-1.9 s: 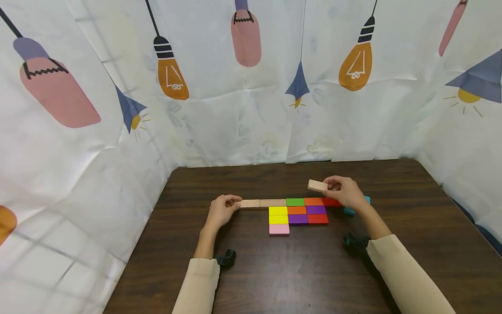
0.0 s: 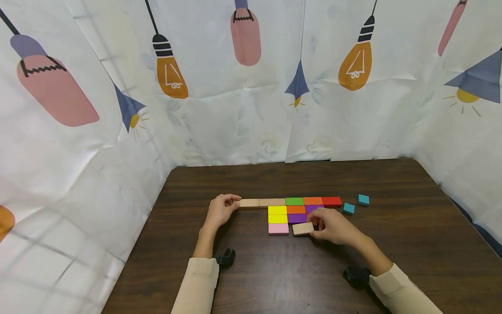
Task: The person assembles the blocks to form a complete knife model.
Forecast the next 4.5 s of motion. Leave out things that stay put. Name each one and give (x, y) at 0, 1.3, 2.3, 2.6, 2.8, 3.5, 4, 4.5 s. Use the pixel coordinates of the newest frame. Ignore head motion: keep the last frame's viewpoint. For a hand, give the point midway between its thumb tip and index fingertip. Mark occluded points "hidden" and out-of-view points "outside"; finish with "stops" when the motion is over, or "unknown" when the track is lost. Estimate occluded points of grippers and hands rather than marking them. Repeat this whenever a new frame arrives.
right hand: (304, 232) (301, 232) (298, 231) (300, 229) (308, 219) (353, 191) (358, 195) (356, 203)

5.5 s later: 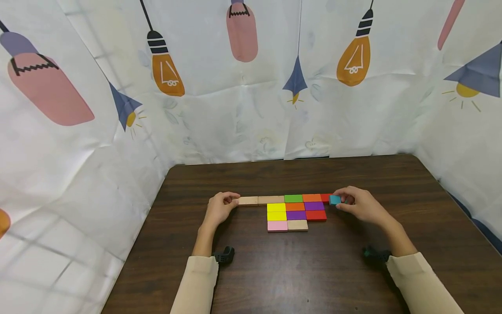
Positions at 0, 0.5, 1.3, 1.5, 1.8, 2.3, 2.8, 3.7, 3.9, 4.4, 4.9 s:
small teal square block: hidden hidden hidden hidden hidden hidden hidden (348, 205) (349, 205) (347, 202) (329, 217)
right hand: (331, 203) (326, 208) (327, 209) (326, 209) (325, 209) (325, 208) (325, 207) (344, 208) (346, 209) (344, 207) (326, 221)

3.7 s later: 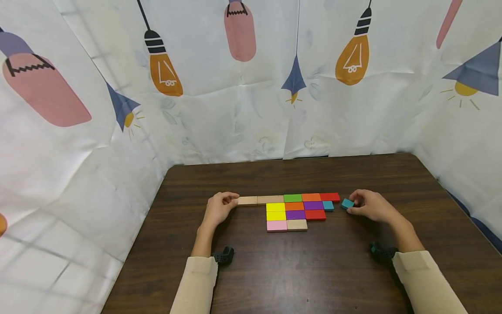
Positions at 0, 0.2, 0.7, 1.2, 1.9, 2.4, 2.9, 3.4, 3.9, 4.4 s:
small teal square block: (347, 204) (348, 204) (346, 201) (329, 216) (320, 226) (318, 226) (316, 225) (312, 224) stops
right hand: (343, 208) (345, 208) (343, 206) (326, 220) (318, 230) (316, 229) (312, 229) (309, 229) stops

